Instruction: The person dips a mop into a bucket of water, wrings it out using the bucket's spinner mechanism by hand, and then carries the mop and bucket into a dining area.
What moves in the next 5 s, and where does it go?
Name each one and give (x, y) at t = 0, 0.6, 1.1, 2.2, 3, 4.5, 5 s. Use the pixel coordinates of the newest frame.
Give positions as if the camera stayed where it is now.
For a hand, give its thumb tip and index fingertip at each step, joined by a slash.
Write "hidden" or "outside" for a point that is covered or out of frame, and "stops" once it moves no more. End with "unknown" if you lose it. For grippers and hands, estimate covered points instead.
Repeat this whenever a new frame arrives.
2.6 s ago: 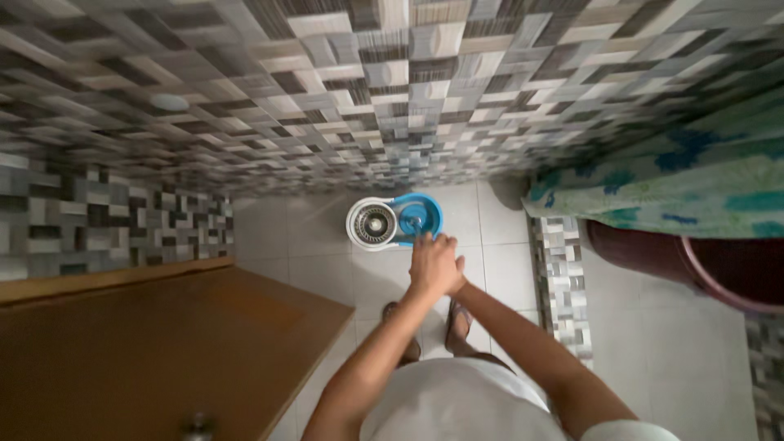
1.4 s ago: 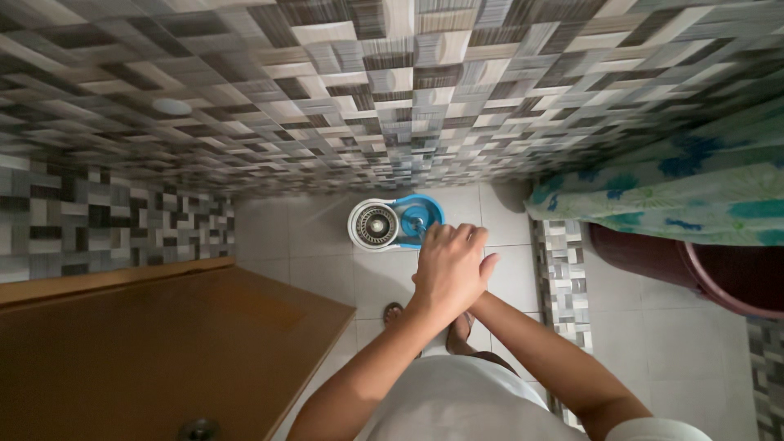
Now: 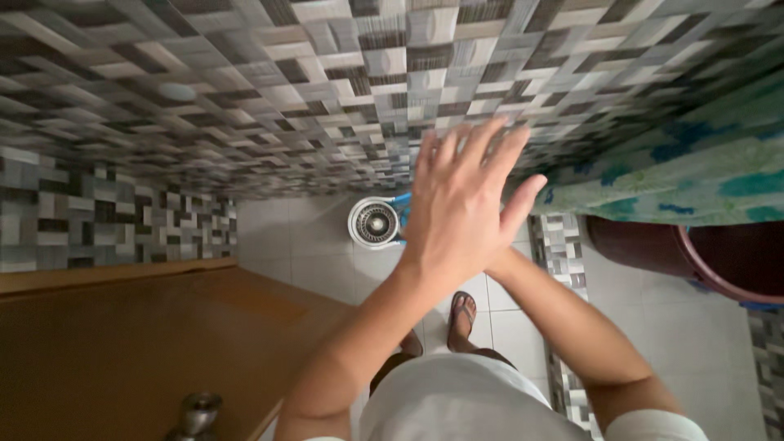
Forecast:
left hand: (527, 190)/(509, 145) (490, 230)/(474, 211) (475, 250)/(464, 238) (493, 196)/(487, 162) (505, 229)/(488, 211) (500, 196)/(490, 163) (506, 220)/(485, 196)
right hand: (438, 231)/(430, 187) (418, 260)/(417, 223) (411, 268)/(414, 235) (437, 226)/(429, 193) (420, 255)/(423, 233) (424, 238)/(435, 192) (422, 253)/(426, 212)

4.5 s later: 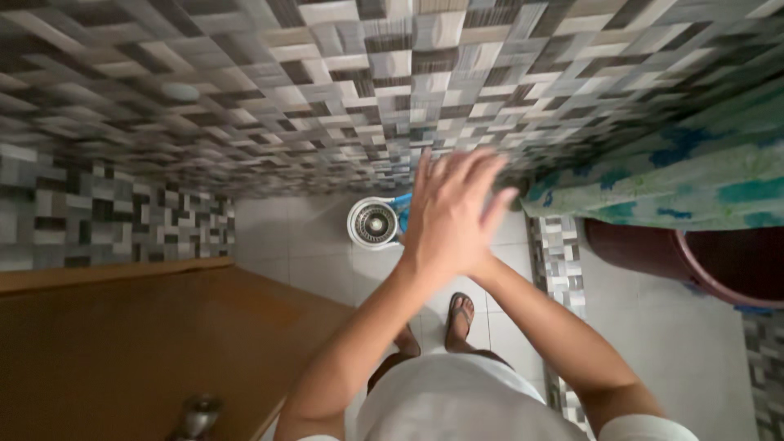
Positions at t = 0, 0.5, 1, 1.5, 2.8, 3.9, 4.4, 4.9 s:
left hand: (501, 202)/(492, 169) (507, 226)/(487, 202) (493, 254)/(480, 235) (474, 256)/(462, 243) (511, 230)/(493, 206) (469, 251)/(457, 240) (453, 232)/(447, 222) (355, 257)/(349, 220)
right hand: (424, 243)/(435, 196) (422, 257)/(426, 217) (415, 279)/(418, 243) (422, 273)/(424, 242) (464, 228)/(443, 215) (415, 256)/(411, 238) (410, 259)/(407, 226) (437, 140)/(463, 120)

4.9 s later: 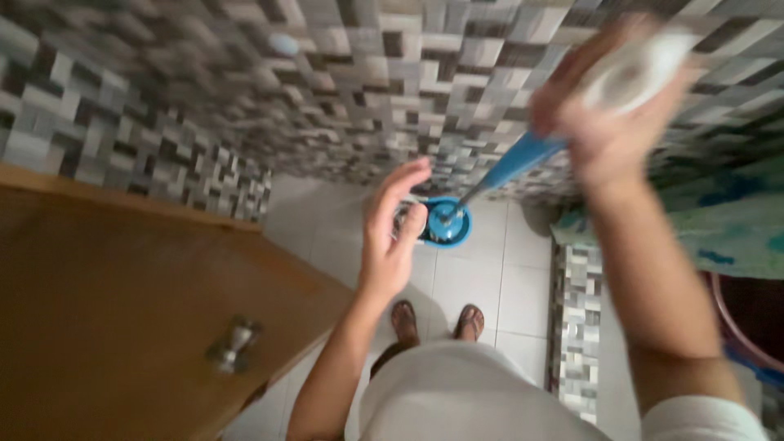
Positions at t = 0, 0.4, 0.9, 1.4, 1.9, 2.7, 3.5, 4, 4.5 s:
blue spin mop: (490, 181) (453, 191) (386, 193) (386, 175) (394, 109) (381, 183) (400, 190) (390, 210) hidden
left hand: (423, 203)/(424, 169) (383, 219)/(382, 191) (350, 229)/(348, 200) (352, 169)/(319, 129) (386, 78)/(358, 29) (421, 180)/(425, 184) (412, 171)/(423, 164) (392, 111)/(421, 78) (419, 196)/(425, 189)
right hand: (540, 94)/(564, 83) (557, 73)/(578, 26) (418, 43)/(436, 15) (366, 110)/(376, 101) (363, 125)/(379, 110) (389, 188)/(382, 177) (375, 191)/(370, 171) (370, 148)/(371, 117) (389, 218)/(386, 188)

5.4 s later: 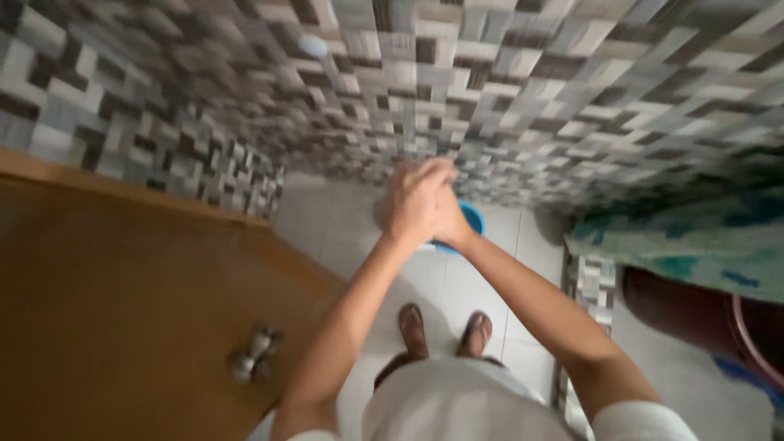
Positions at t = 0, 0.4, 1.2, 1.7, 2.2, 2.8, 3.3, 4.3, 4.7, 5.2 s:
blue spin mop: hidden hidden (417, 226) (421, 229) (419, 207) (418, 184) (421, 218) (420, 224) stops
left hand: (447, 188)/(453, 173) (432, 165)/(445, 139) (419, 163)/(436, 151) (434, 157)/(454, 127) (439, 211)/(452, 203) (433, 172)/(449, 155) (425, 135)/(459, 105) (430, 150)/(446, 140) (443, 188)/(456, 180) (434, 196)/(447, 184)
right hand: (405, 213)/(406, 177) (388, 177)/(381, 155) (394, 180)/(396, 155) (403, 185)/(410, 161) (414, 224)/(413, 201) (396, 194)/(400, 166) (398, 165)/(409, 149) (394, 175)/(396, 158) (407, 223)/(409, 199) (405, 217)/(407, 202)

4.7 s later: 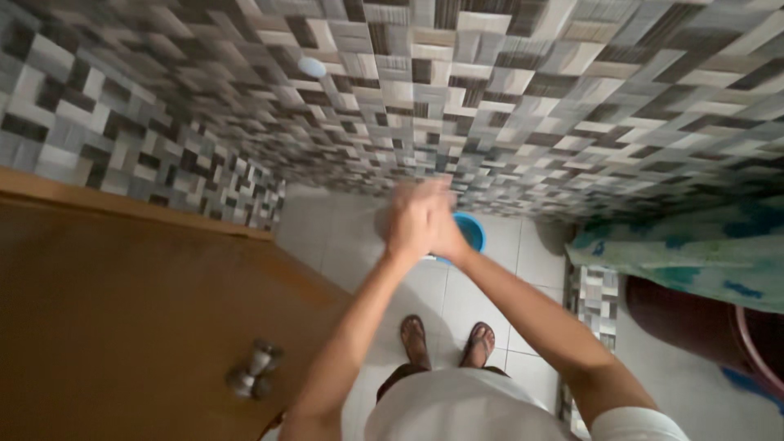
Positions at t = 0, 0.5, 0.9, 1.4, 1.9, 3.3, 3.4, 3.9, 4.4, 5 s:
left hand: (443, 201)/(455, 192) (434, 209)/(446, 197) (424, 166)/(452, 131) (434, 231)/(447, 221) (423, 160)/(445, 147) (421, 166)/(448, 135) (424, 138)/(460, 102) (434, 228)/(446, 217) (422, 170)/(443, 154) (410, 151)/(442, 125)
right hand: (408, 235)/(409, 210) (405, 228)/(407, 214) (400, 191)/(405, 181) (408, 253)/(417, 245) (383, 195)/(394, 181) (396, 190)/(402, 175) (385, 175)/(394, 169) (406, 253)/(404, 227) (391, 199)/(397, 194) (387, 185)/(389, 168)

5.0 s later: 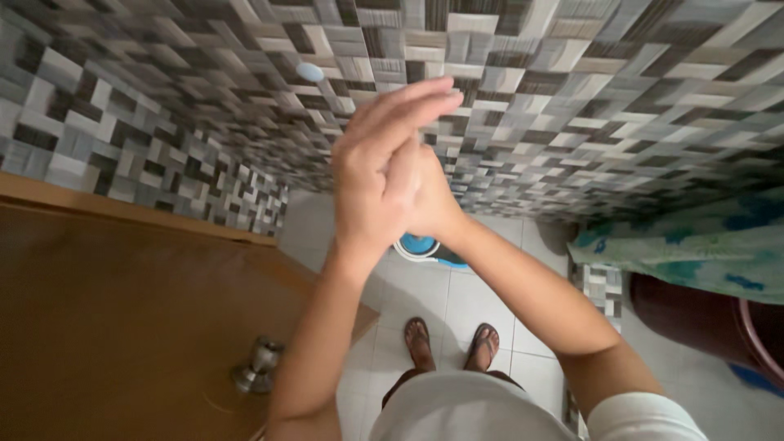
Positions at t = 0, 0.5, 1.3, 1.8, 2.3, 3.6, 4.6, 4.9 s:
blue spin mop: (418, 241) (424, 252) (424, 251) (416, 236) (421, 250) (415, 204) (422, 237) (417, 229)
left hand: (404, 156)/(433, 130) (437, 240)/(447, 232) (436, 236)/(443, 229) (419, 156)/(438, 140) (426, 192)/(443, 176) (428, 196)/(434, 186) (435, 226)/(440, 222) (415, 142)/(436, 121)
right hand: (385, 192)/(387, 175) (411, 252)/(407, 236) (412, 259)/(410, 237) (387, 195)/(390, 179) (408, 218)/(410, 198) (404, 228)/(410, 215) (411, 249)/(407, 227) (400, 185)/(405, 158)

